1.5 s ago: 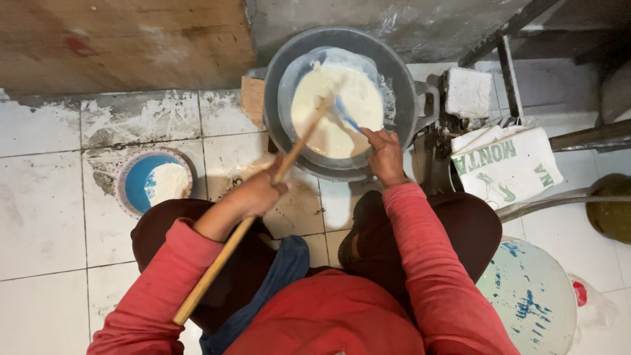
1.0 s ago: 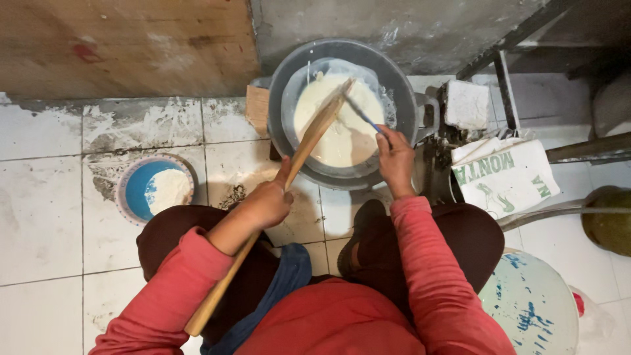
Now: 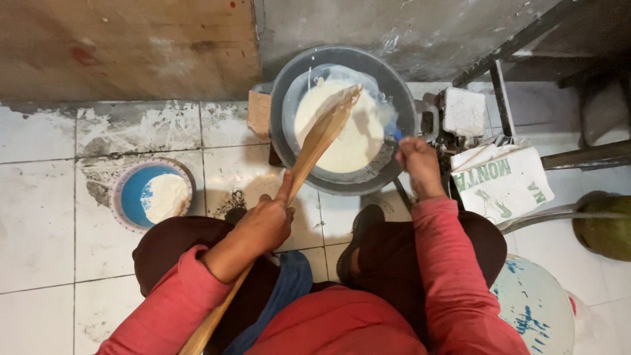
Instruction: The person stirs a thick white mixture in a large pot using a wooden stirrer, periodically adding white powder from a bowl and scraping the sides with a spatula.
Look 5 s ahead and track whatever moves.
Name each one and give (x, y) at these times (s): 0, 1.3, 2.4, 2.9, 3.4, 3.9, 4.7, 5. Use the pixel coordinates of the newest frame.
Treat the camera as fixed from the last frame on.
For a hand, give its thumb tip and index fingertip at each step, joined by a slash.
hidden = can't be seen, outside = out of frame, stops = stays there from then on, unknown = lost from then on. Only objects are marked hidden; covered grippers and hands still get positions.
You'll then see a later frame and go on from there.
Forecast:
long wooden stirrer: (273, 217) (285, 217) (278, 218) (274, 218) (281, 242) (404, 239) (487, 177) (433, 200)
small blue spatula: (396, 134) (341, 129) (391, 132) (414, 116) (489, 339) hidden hidden hidden
left hand: (293, 213)/(284, 171) (283, 227)/(294, 190) (292, 213)/(289, 174) (292, 211)/(284, 172) (309, 207)/(303, 196) (389, 232)/(371, 205) (267, 110)/(261, 110) (266, 111)/(263, 110)
right hand: (400, 141)/(398, 142) (370, 138)/(357, 129) (400, 137)/(399, 144) (426, 130)/(428, 122) (524, 322)/(531, 322) (385, 216)/(381, 207) (478, 191)/(471, 163) (424, 209)/(423, 181)

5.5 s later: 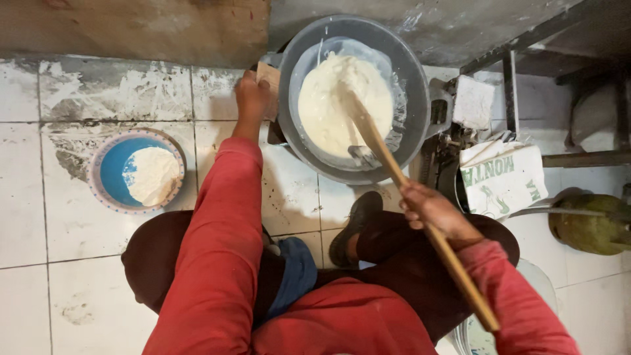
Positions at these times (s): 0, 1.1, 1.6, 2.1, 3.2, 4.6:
long wooden stirrer: (411, 197) (453, 171) (498, 187) (512, 126) (505, 149) (388, 197)
right hand: (404, 192)/(400, 187) (440, 179)/(427, 147) (496, 207)/(480, 169) (506, 136)/(493, 110) (506, 166)/(495, 131) (373, 181)/(380, 157)

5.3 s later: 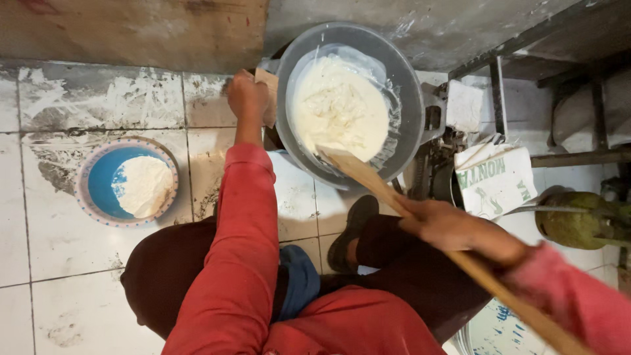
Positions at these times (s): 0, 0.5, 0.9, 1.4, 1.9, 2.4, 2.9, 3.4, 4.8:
long wooden stirrer: (444, 242) (390, 187) (461, 228) (386, 218) (390, 188) (491, 229) (474, 154) (469, 51) (481, 157)
right hand: (402, 227)/(401, 197) (379, 176)/(374, 163) (432, 221)/(422, 196) (376, 226)/(370, 198) (383, 160)/(373, 164) (472, 236)/(466, 201) (481, 167)/(464, 143) (494, 52)/(470, 50) (456, 162)/(455, 134)

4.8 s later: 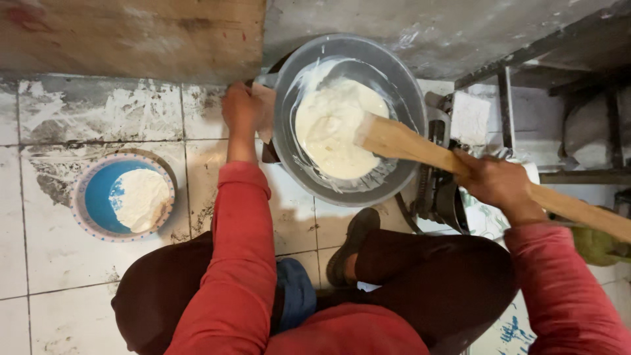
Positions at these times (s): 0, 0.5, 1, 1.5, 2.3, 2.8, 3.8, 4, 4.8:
long wooden stirrer: (483, 176) (490, 189) (475, 188) (490, 208) (484, 199) (472, 178) (481, 187) (471, 197) (495, 188)
right hand: (457, 180)/(456, 150) (500, 209)/(459, 179) (442, 183)/(427, 151) (478, 221)/(484, 192) (468, 202)/(440, 172) (425, 171)/(420, 155) (464, 197)/(465, 161) (428, 185)/(429, 159) (471, 197)/(466, 165)

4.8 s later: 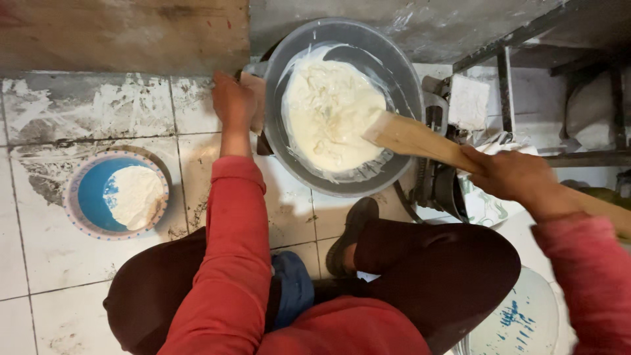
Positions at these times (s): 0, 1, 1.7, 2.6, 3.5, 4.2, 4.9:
long wooden stirrer: (493, 170) (489, 191) (491, 180) (489, 185) (438, 227) (391, 204) (396, 236)
right hand: (469, 179)/(462, 147) (456, 197)/(453, 167) (476, 190)/(466, 156) (465, 196)/(458, 160) (412, 198)/(398, 189) (373, 186)/(376, 162) (374, 225)/(374, 193)

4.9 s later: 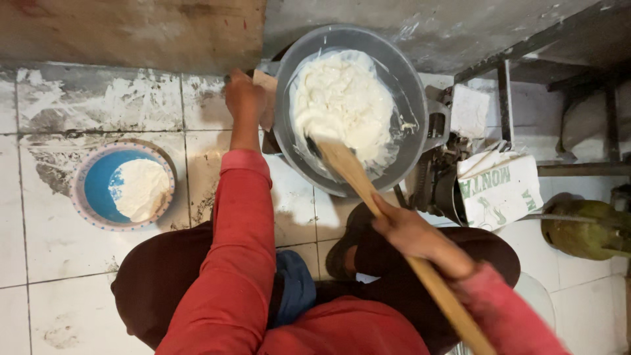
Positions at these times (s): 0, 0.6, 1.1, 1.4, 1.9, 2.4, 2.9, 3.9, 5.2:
long wooden stirrer: (402, 237) (406, 205) (474, 253) (401, 225) (385, 196) (469, 249) (410, 214) (453, 259) (477, 168)
right hand: (381, 225)/(381, 194) (392, 187)/(394, 167) (424, 235)/(419, 201) (375, 202)/(378, 175) (371, 181)/(376, 156) (416, 227)/(410, 199) (389, 184)/(381, 166) (409, 232)/(408, 198) (445, 169)/(432, 132)

